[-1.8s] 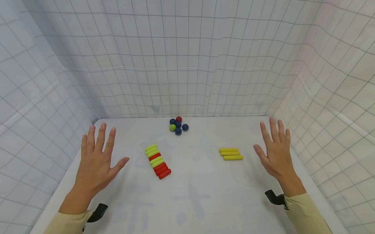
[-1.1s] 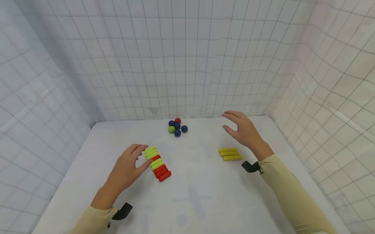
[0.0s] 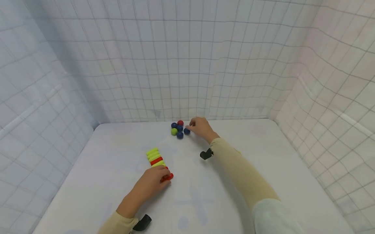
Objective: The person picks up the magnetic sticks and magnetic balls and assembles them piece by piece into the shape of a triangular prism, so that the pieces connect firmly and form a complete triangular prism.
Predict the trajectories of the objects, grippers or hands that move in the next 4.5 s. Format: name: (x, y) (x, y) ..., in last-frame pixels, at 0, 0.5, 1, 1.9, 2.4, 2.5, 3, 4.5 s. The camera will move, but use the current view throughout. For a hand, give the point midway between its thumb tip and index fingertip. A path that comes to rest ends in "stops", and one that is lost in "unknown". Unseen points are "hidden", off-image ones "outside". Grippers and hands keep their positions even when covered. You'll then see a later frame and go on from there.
dark blue magnetic ball: (187, 131) (186, 131) (188, 130) (202, 140) (201, 151) (200, 152) (198, 157) (197, 158)
short red magnetic stick: (168, 177) (168, 176) (168, 175) (167, 174) (169, 174) (169, 174) (169, 174) (187, 158)
left hand: (164, 180) (163, 179) (160, 178) (159, 176) (161, 177) (161, 177) (162, 177) (181, 159)
right hand: (182, 126) (180, 129) (181, 129) (195, 140) (194, 151) (193, 152) (190, 157) (190, 158)

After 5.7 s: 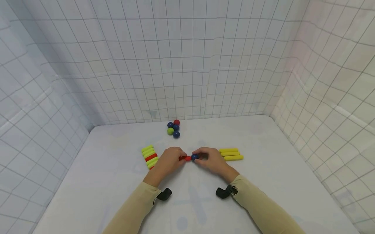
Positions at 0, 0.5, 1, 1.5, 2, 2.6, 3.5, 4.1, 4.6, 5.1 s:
dark blue magnetic ball: (176, 135) (176, 135) (177, 135) (178, 136) (176, 137) (175, 135) (171, 151) (172, 156) (175, 158) (175, 158)
left hand: (180, 159) (172, 140) (172, 134) (173, 136) (171, 136) (169, 136) (165, 152) (166, 157) (168, 159) (169, 159)

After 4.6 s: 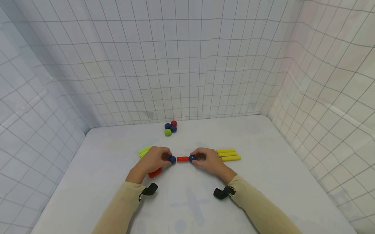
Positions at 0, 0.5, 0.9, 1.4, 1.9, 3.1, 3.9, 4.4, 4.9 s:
dark blue magnetic ball: (172, 159) (173, 159) (172, 159) (173, 154) (175, 151) stops
short red magnetic stick: (155, 173) (155, 173) (155, 173) (155, 173) (158, 172) (162, 177) (180, 163) (184, 161) (184, 161)
left hand: (166, 161) (166, 161) (162, 156) (151, 159) (149, 176) (157, 179) (175, 165) (178, 163) (178, 162)

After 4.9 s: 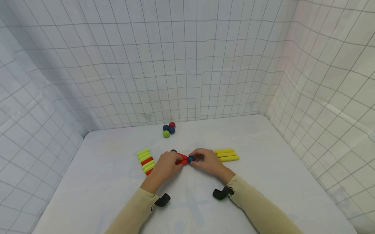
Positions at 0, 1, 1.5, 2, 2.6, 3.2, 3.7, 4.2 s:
lime green magnetic ball: (166, 134) (166, 134) (166, 134) (166, 133) (165, 132) (164, 142) (165, 153) (167, 160)
left hand: (177, 164) (156, 133) (158, 130) (160, 132) (159, 132) (160, 142) (161, 153) (162, 160)

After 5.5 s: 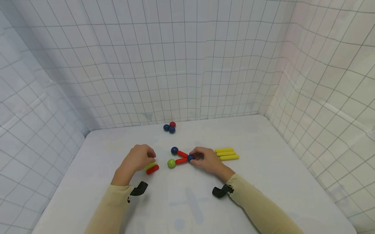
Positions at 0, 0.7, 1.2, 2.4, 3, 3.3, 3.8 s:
short red magnetic stick: (152, 170) (156, 169) (154, 174) (167, 150) (171, 154) (172, 157) (174, 159)
left hand: (150, 160) (150, 167) (150, 170) (161, 149) (165, 152) (166, 155) (168, 157)

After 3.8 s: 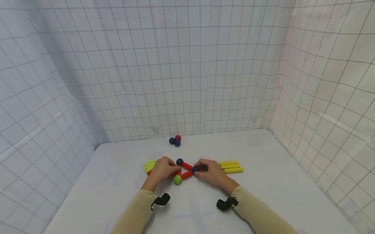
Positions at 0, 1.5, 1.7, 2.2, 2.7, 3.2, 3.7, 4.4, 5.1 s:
short lime green magnetic stick: (156, 178) (156, 178) (158, 176) (159, 179) (162, 174) (168, 164) (175, 149) (180, 153) (181, 154)
left hand: (173, 169) (150, 173) (150, 174) (153, 177) (154, 175) (163, 165) (170, 149) (175, 152) (176, 153)

